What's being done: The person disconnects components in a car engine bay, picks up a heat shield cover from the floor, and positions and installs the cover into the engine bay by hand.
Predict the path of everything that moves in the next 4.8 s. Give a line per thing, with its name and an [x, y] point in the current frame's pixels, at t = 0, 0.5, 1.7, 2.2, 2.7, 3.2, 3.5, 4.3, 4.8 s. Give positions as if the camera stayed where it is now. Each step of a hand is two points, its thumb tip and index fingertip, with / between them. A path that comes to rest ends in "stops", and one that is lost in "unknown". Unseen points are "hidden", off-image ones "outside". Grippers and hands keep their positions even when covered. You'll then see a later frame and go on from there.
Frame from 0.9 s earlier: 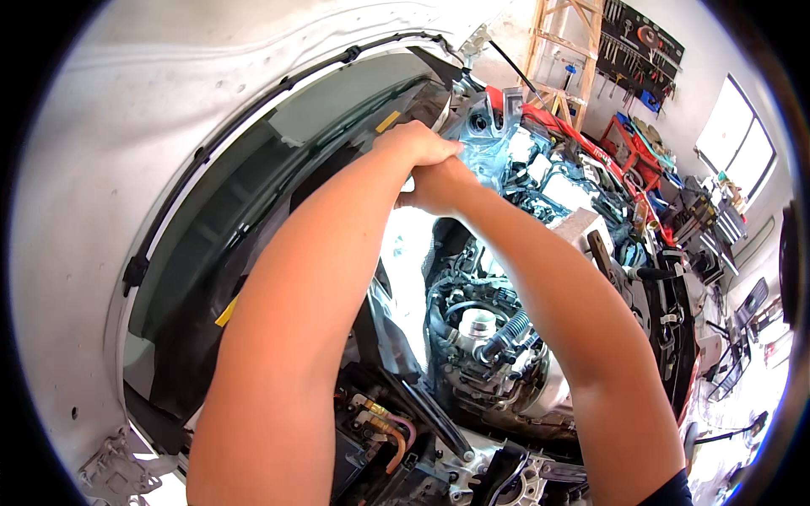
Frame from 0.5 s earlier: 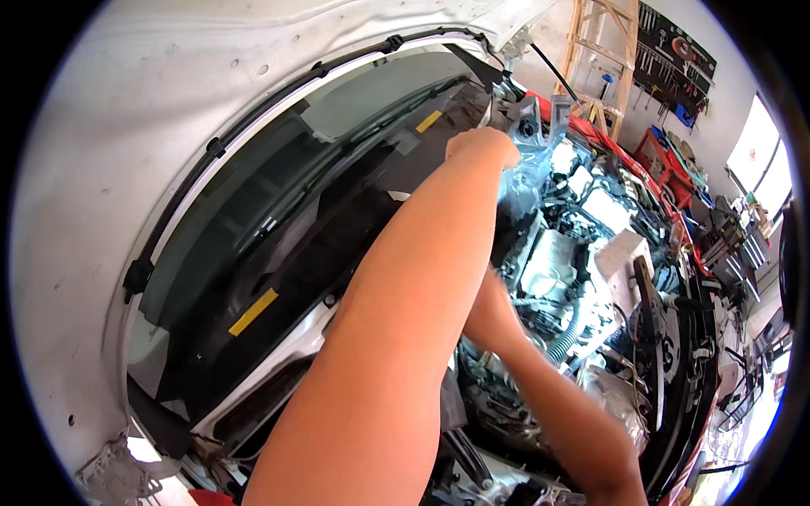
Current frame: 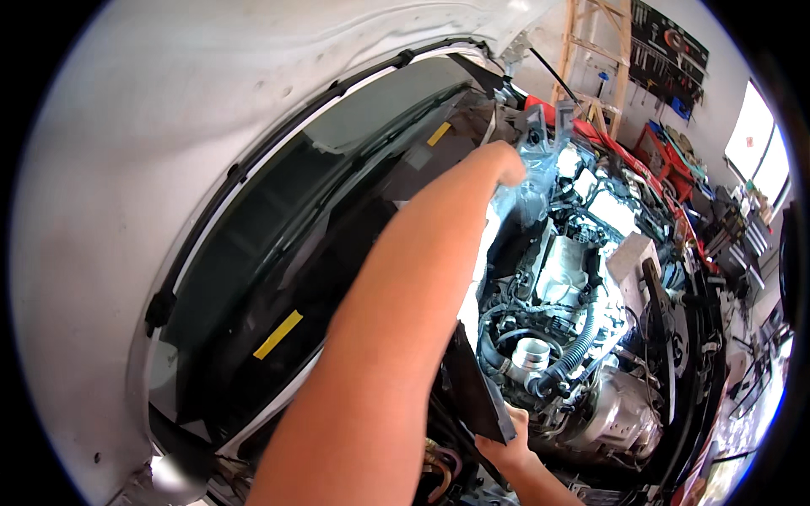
dark heat shield cover with silver foil panel: [481, 269] [470, 270] [471, 287] [480, 287] [475, 277] [475, 271] [475, 273] [496, 303] [501, 310]
left hand: [501, 178]/[501, 176] [472, 184]/[447, 173] [461, 187]/[436, 166] [482, 180]/[467, 162] [486, 168]/[471, 155] [484, 167]/[470, 145] [486, 169]/[470, 150] [519, 203]/[497, 186] [528, 218]/[511, 192]
right hand: [466, 427]/[471, 394] [466, 459]/[459, 418] [486, 443]/[473, 412] [469, 443]/[474, 406] [455, 431]/[472, 384] [461, 428]/[469, 383] [460, 414]/[473, 375] [499, 472]/[487, 432] [499, 458]/[491, 430]

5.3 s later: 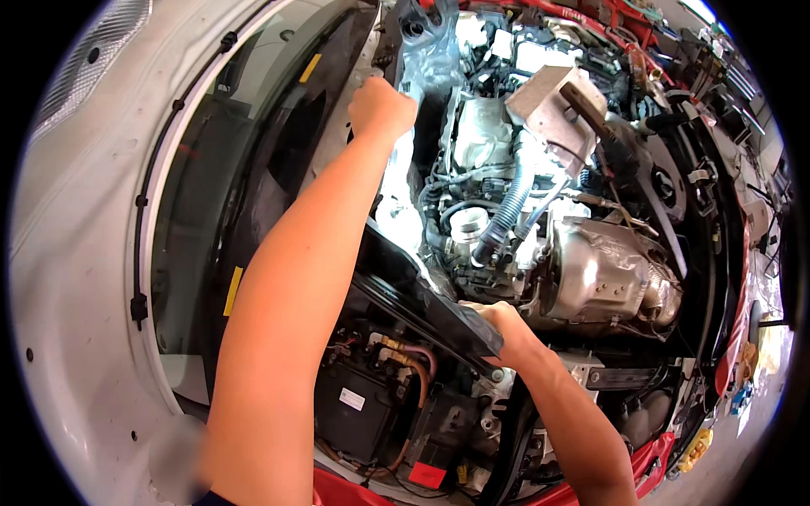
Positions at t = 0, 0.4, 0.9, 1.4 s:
dark heat shield cover with silver foil panel: [402, 190] [397, 188] [408, 190] [382, 166]
left hand: [398, 102]/[386, 101] [395, 102]/[382, 99] [422, 108]/[397, 97] [445, 265]/[406, 237]
right hand: [472, 357]/[459, 326] [471, 335]/[456, 317] [480, 350]/[469, 323] [374, 88]/[371, 75]

